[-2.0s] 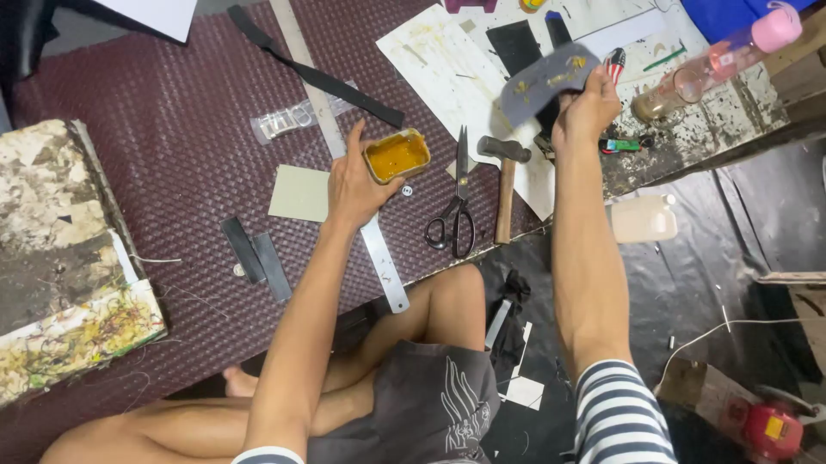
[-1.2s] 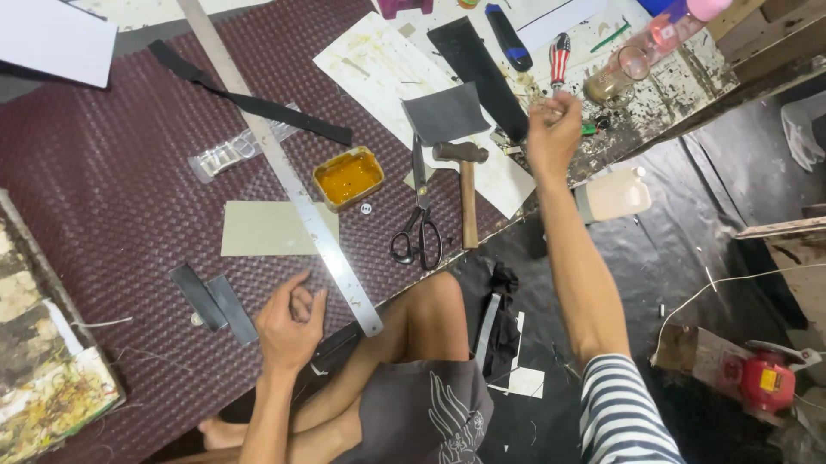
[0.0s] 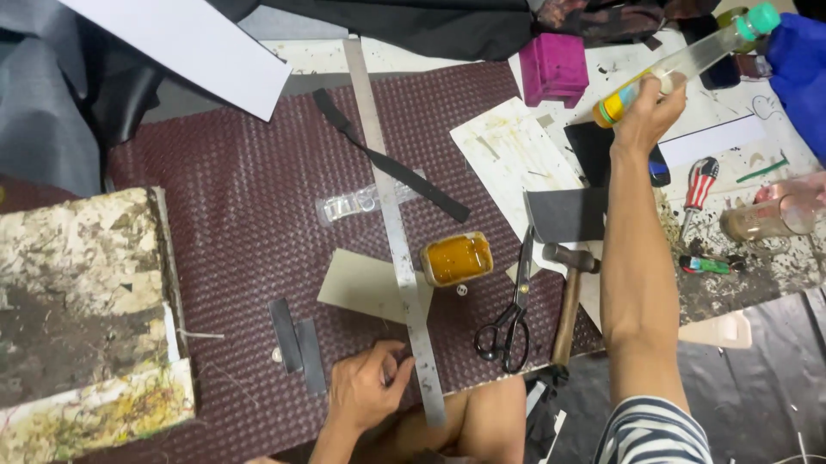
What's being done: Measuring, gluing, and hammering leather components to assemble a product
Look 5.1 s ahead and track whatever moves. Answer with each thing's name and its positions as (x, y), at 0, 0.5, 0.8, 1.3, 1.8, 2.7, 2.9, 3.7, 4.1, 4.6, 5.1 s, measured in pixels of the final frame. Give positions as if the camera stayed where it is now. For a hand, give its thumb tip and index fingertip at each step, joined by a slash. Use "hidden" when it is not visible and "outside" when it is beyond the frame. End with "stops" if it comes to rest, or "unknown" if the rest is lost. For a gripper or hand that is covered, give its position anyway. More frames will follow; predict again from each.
clear glue bottle with yellow label: (678, 70) (448, 436) outside (451, 405) (450, 394) (515, 325) (536, 290) (536, 271) (538, 276) (540, 275) (543, 272)
green bottle cap: (761, 19) (422, 434) (408, 454) (413, 437) (414, 393) (326, 337) (339, 371) (361, 403) stops
left hand: (408, 362)/(400, 350) outside/(457, 409) outside (422, 459)/(422, 424) (429, 408)/(407, 383) (323, 321)/(343, 336) (346, 385)/(346, 358) (370, 409)/(358, 394) stops
right hand: (652, 79)/(650, 71) (433, 453)/(453, 448) outside (445, 422)/(465, 402) (456, 413)/(474, 392) (537, 332)/(551, 316) (566, 281)/(566, 269) (534, 247)/(540, 244) (539, 251)/(547, 243) (545, 250)/(547, 240) (550, 254)/(553, 238)

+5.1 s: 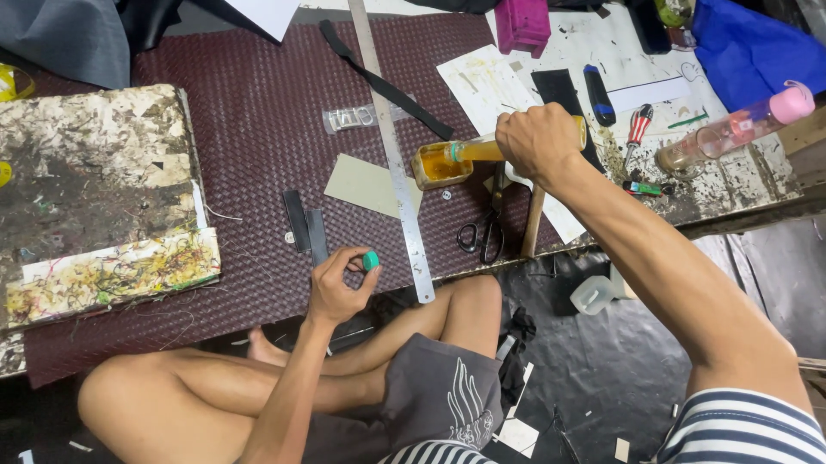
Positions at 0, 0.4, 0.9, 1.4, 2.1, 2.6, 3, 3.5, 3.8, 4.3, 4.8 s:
clear glue bottle with yellow label: (516, 143) (517, 145) (518, 149) (521, 152) (523, 152) (539, 142) (541, 144) (528, 168) (536, 189) (542, 186) (617, 195)
green bottle cap: (370, 260) (371, 260) (371, 249) (386, 196) (461, 113) (480, 121) (485, 108) (517, 113) (533, 123) (559, 116) (607, 146)
left hand: (381, 265)/(371, 250) (380, 265)/(371, 250) (372, 256)/(373, 240) (382, 212)/(369, 191) (443, 132)/(452, 112) (455, 142)/(468, 129) (460, 132)/(468, 111) (478, 138)/(490, 121) (485, 147)/(502, 130) (511, 150)/(512, 127) (527, 173)/(540, 123)
right hand: (521, 139)/(524, 128) (527, 148)/(529, 129) (528, 160)/(533, 140) (532, 162)/(533, 148) (501, 192)/(510, 175) (507, 186)/(514, 172) (500, 189)/(507, 176) (488, 201)/(499, 187) (491, 232)/(490, 216) (494, 225)/(496, 218) (532, 251)/(528, 237)

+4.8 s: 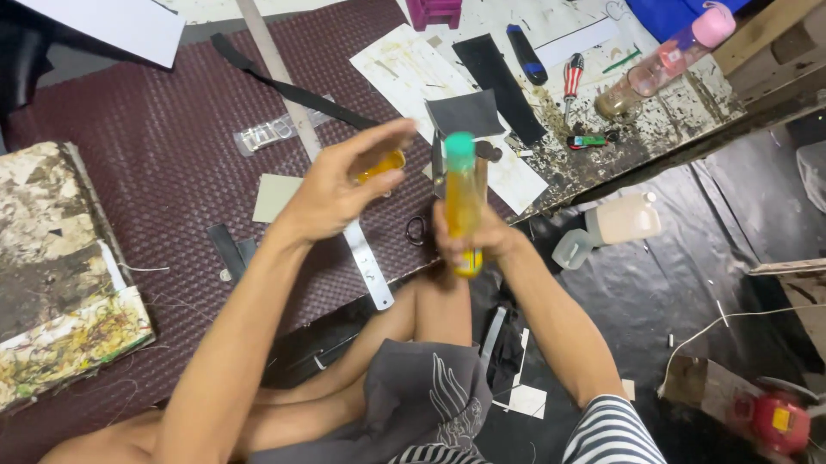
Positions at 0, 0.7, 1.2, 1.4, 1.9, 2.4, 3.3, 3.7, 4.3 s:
clear glue bottle with yellow label: (463, 209) (636, 129) (615, 138) (643, 123) stops
green bottle cap: (460, 146) hidden hidden hidden (696, 91) stops
black scissors: (430, 209) (430, 209) (430, 209) (430, 209) (430, 209) (430, 209) (412, 189) (418, 181) (418, 181)
left hand: (407, 178)/(407, 122) (171, 351)/(165, 344) (171, 350)/(173, 347) (169, 347)/(171, 346) (229, 328)/(195, 328) (245, 310)/(221, 312) (252, 309)/(223, 311) (251, 304)/(226, 306) (377, 254)/(381, 232)
right hand: (450, 245)/(445, 231) (627, 135)/(667, 137) (606, 148)/(640, 145) (609, 182)/(636, 179) (399, 301)/(406, 287) (408, 208)/(428, 182) (430, 179)/(415, 158) (415, 158)/(413, 155) (425, 155)/(409, 153)

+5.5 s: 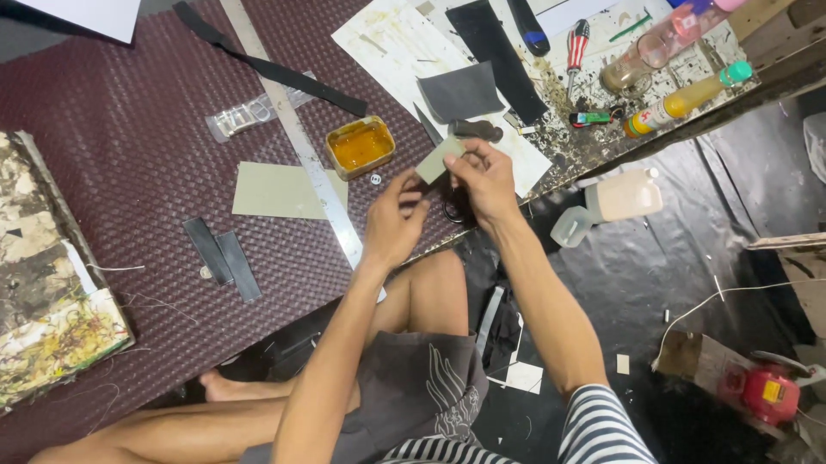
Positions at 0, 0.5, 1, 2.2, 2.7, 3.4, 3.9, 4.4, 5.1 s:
black scissors: (449, 174) (459, 179) (494, 319) (523, 331) (514, 330) (520, 321) (431, 236) (422, 212) (422, 212)
small beige card strip: (439, 160) (406, 214) (476, 249) (520, 285) (527, 295) (509, 291) (325, 307) (277, 317) (320, 270)
left hand: (427, 207)/(414, 173) (394, 228)/(386, 214) (454, 251)/(452, 241) (514, 280)/(513, 267) (517, 292)/(514, 279) (507, 289)/(502, 265) (325, 305)/(319, 292) (278, 325)/(272, 319) (271, 300)/(268, 288)
right hand: (445, 156)/(451, 146) (464, 211)/(476, 192) (488, 341)/(464, 323) (498, 350)/(483, 375) (491, 359)/(477, 349) (494, 334)/(488, 358) (421, 253)/(446, 267) (301, 319)/(297, 294) (338, 260)/(337, 256)

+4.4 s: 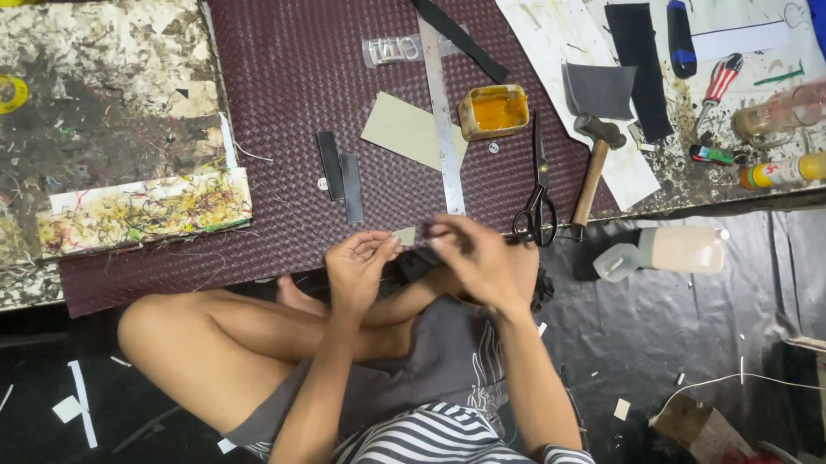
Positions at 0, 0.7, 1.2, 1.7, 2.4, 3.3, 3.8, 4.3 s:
small beige card strip: (404, 236) (458, 207) (504, 180) (504, 179) (521, 157) (537, 105) (537, 126) (457, 151)
long black leather strap: (452, 31) (452, 31) (452, 31) (443, 27) (394, 190) (397, 194) (396, 198) (391, 201)
left hand: (394, 244)/(388, 237) (406, 218)/(406, 206) (413, 48)/(429, 6) (451, 23)/(450, 17) (387, 215)/(383, 217) (382, 215)/(384, 230) stops
right hand: (432, 244)/(431, 221) (469, 205)/(466, 201) (508, 185)/(512, 182) (508, 184)/(510, 183) (525, 165)/(530, 161) (540, 106)/(542, 99) (541, 130)/(545, 124) (466, 155)/(468, 146)

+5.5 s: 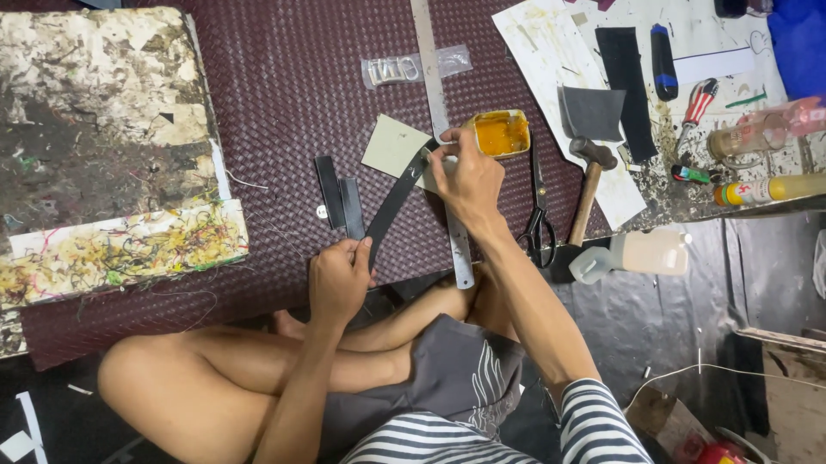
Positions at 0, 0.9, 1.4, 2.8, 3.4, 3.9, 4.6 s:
small beige card strip: (434, 147) (426, 150) (429, 142) (423, 142) (504, 128) (503, 164) (422, 136)
right hand: (434, 158)/(444, 138) (433, 154)/(451, 127) (432, 145)/(445, 120) (426, 148)/(434, 123) (500, 131)/(518, 105) (515, 166)/(538, 143) (426, 137)/(438, 112)

